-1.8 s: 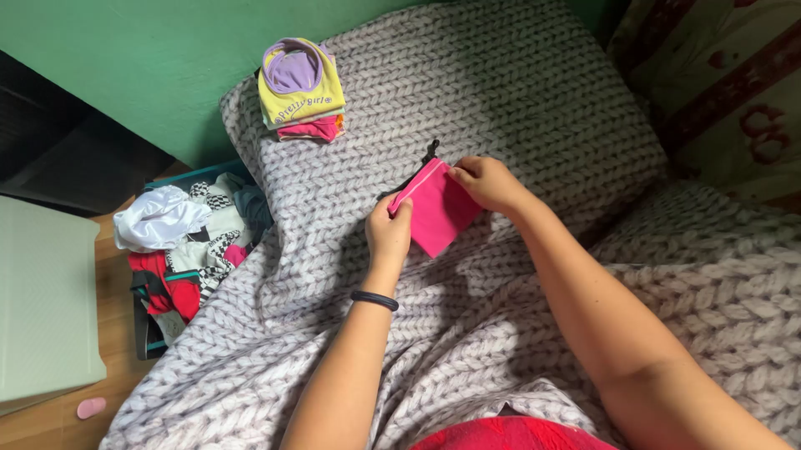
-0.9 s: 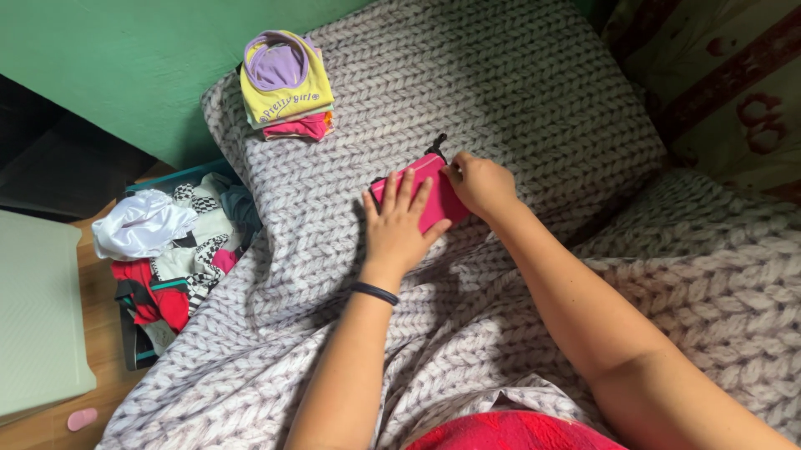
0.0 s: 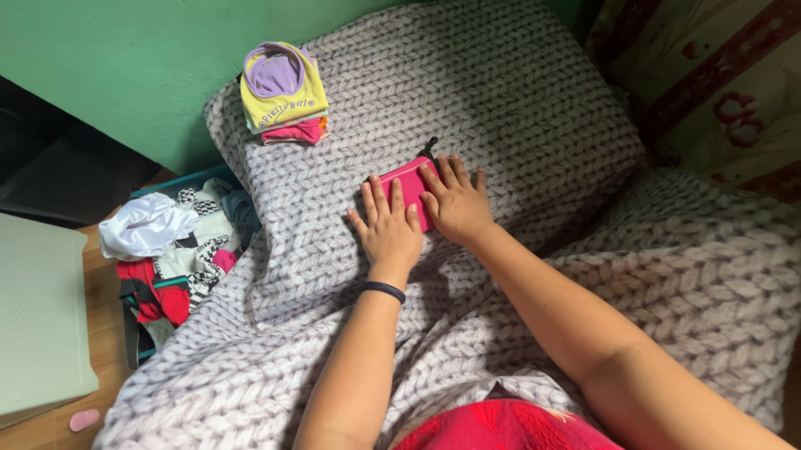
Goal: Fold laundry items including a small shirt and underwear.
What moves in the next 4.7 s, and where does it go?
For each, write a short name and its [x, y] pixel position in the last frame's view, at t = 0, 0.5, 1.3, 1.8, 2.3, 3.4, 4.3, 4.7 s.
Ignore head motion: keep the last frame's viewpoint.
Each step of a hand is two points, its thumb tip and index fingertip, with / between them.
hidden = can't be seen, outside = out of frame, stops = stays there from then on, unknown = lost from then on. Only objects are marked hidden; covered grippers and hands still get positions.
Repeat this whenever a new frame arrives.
small pink top with black trim: [411, 193] [415, 193] [425, 177] [424, 200] [424, 198] [422, 202] [355, 185] [297, 125]
left hand: [412, 207]/[394, 180] [420, 211]/[403, 174] [379, 174]/[406, 157] [398, 203]/[353, 167] [427, 214]/[414, 184] [409, 216]/[397, 211] [310, 203]/[245, 170] [273, 206]/[222, 193]
right hand: [424, 196]/[425, 165] [441, 201]/[451, 198] [458, 176]/[453, 179] [450, 192]/[476, 148] [434, 211]/[437, 181] [447, 198]/[458, 194] [382, 148]/[356, 155] [316, 88]/[293, 102]

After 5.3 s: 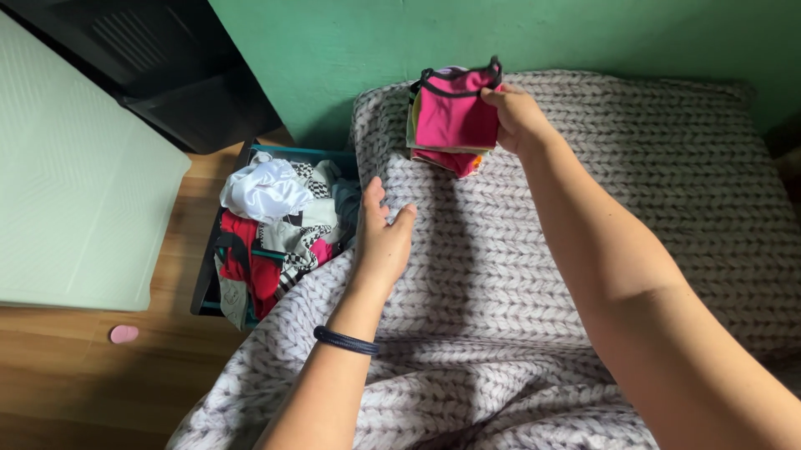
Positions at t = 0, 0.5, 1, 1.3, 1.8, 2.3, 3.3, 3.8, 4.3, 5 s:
small pink top with black trim: [456, 110] [459, 106] [471, 87] stops
black-and-white patterned pants: [303, 231] [303, 231] [303, 231] [311, 233] [339, 216] [475, 162] [598, 176] [588, 225] [615, 215] [605, 220]
left hand: [412, 208]/[377, 181] [363, 217]/[340, 194] [285, 237]/[279, 223] [264, 236]/[268, 220] [322, 224]/[320, 195] [414, 192]/[407, 191] [515, 157]/[525, 152] [557, 158]/[559, 154] [583, 200]/[585, 186] [557, 183]/[566, 153]
right hand: [484, 89]/[477, 86] [460, 127]/[460, 115] [347, 227]/[338, 222] [326, 277]/[313, 263] [341, 175]/[341, 194] [559, 103]/[543, 101] [679, 178]/[693, 183] [609, 228]/[610, 207] [673, 177]/[664, 181] [608, 216]/[647, 180]

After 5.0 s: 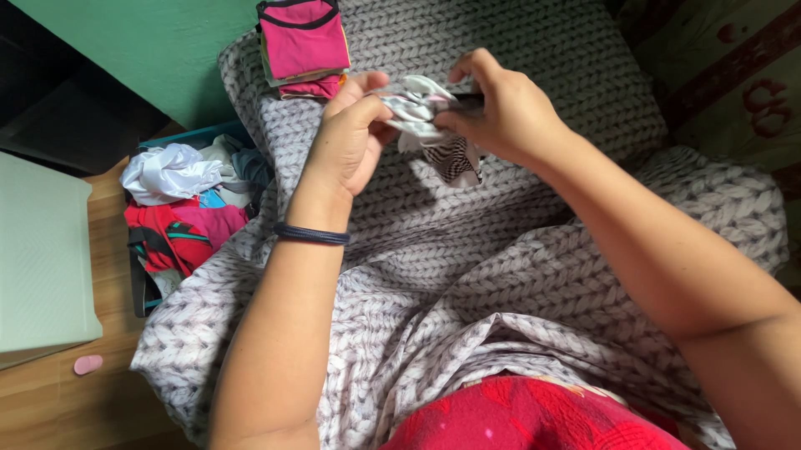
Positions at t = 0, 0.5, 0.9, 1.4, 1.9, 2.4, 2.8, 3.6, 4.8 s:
black-and-white patterned pants: [437, 126] [440, 140] [432, 143] [429, 145] [429, 146] [432, 146] [427, 137] stops
left hand: [384, 107]/[382, 76] [413, 127]/[403, 119] [423, 136]/[410, 111] [407, 131]/[393, 97] [416, 139]/[399, 108] [421, 140]/[425, 108] [422, 124]/[428, 99] [416, 128]/[420, 101] [401, 91]/[426, 91]
right hand: [442, 122]/[458, 77] [442, 118]/[449, 92] [447, 96]/[441, 98] [445, 114]/[437, 107] [440, 122]/[430, 105] [443, 115]/[430, 99] [438, 123]/[435, 115] [459, 94]/[453, 85] [443, 95]/[425, 107]

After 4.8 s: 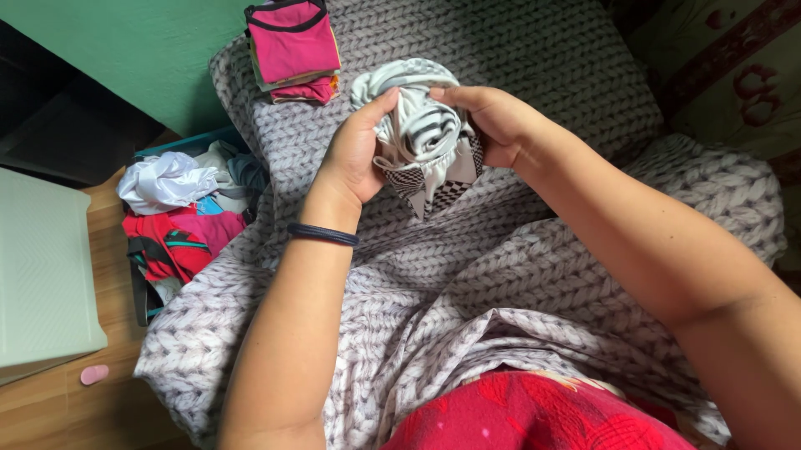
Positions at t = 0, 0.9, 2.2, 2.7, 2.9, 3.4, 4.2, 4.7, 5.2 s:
black-and-white patterned pants: [422, 132] [406, 130] [423, 114] [408, 133] [406, 138] [444, 123] [400, 97] [437, 148] [436, 126]
left hand: [391, 89]/[417, 89] [411, 105]/[411, 87] [377, 111]/[379, 101] [353, 78]/[367, 81] [382, 82]/[400, 84] [402, 104]/[400, 152] [261, 61]/[289, 51] [464, 128]/[466, 119] [397, 110]/[404, 101]
right hand: [435, 92]/[417, 105] [442, 72]/[436, 79] unknown

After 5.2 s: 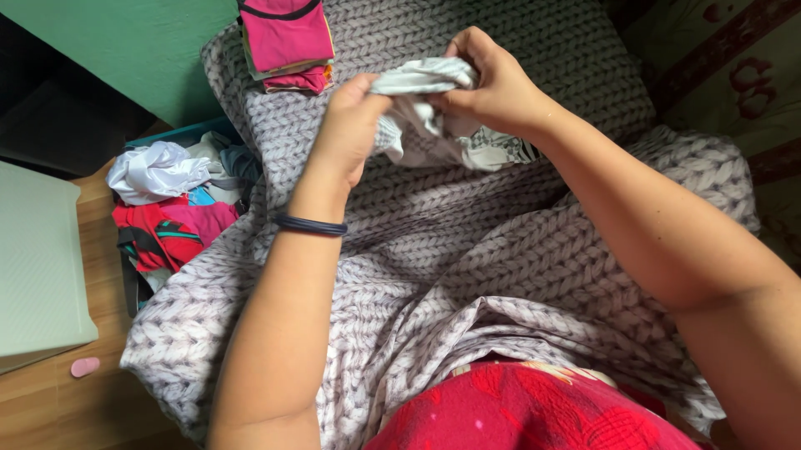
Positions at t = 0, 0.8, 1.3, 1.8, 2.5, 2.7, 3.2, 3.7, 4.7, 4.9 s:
black-and-white patterned pants: [434, 117] [446, 131] [451, 128] [447, 131] [447, 127] [451, 127] [445, 127] [442, 130] [449, 127] [434, 123]
left hand: [395, 101]/[402, 91] [421, 102]/[421, 86] [419, 98]/[425, 87] [420, 109]/[422, 91] [418, 95]/[427, 88] [432, 123]/[432, 98] [413, 106]/[422, 95] [409, 97]/[420, 90] [430, 110]/[443, 110] [402, 84]/[426, 92]
right hand: [441, 93]/[448, 65] [459, 98]/[462, 75] [452, 107]/[467, 78] [452, 122]/[453, 92] [455, 89]/[445, 98] [459, 79]/[441, 93] [445, 111]/[441, 104] [442, 116]/[434, 109] [455, 84]/[440, 91] [445, 98]/[435, 87]

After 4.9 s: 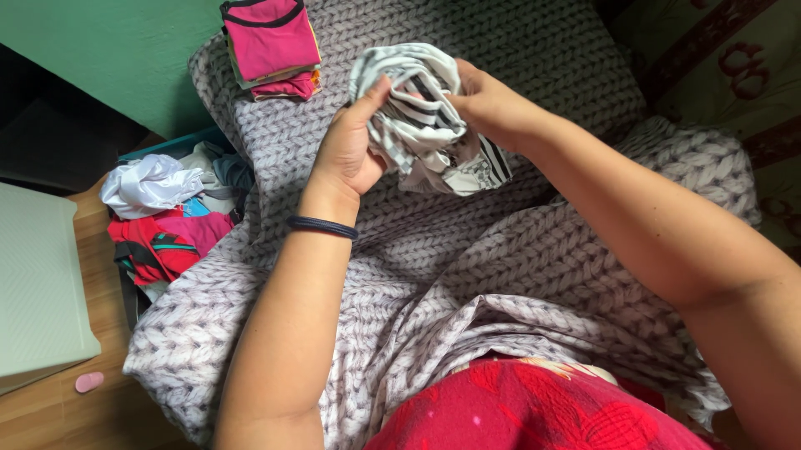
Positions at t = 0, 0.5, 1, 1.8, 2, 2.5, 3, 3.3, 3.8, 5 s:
black-and-white patterned pants: [422, 120] [409, 121] [393, 101] [407, 122] [417, 127] [425, 119] [437, 138] [427, 113] [452, 81] [471, 88]
left hand: [387, 82]/[412, 89] [366, 71]/[395, 67] [304, 70]/[321, 65] [356, 68]/[369, 46] [420, 98]/[421, 72] [385, 106]/[382, 100] [402, 116]/[375, 111] [369, 101]/[357, 85] [369, 62]/[360, 48] [379, 28]/[368, 37]
right hand: [431, 94]/[422, 83] [419, 108]/[421, 93] outside/[508, 2] [470, 92]/[475, 74] [421, 125]/[421, 113] [456, 70]/[456, 61] [458, 116]/[464, 99] [482, 90]/[486, 71] outside outside

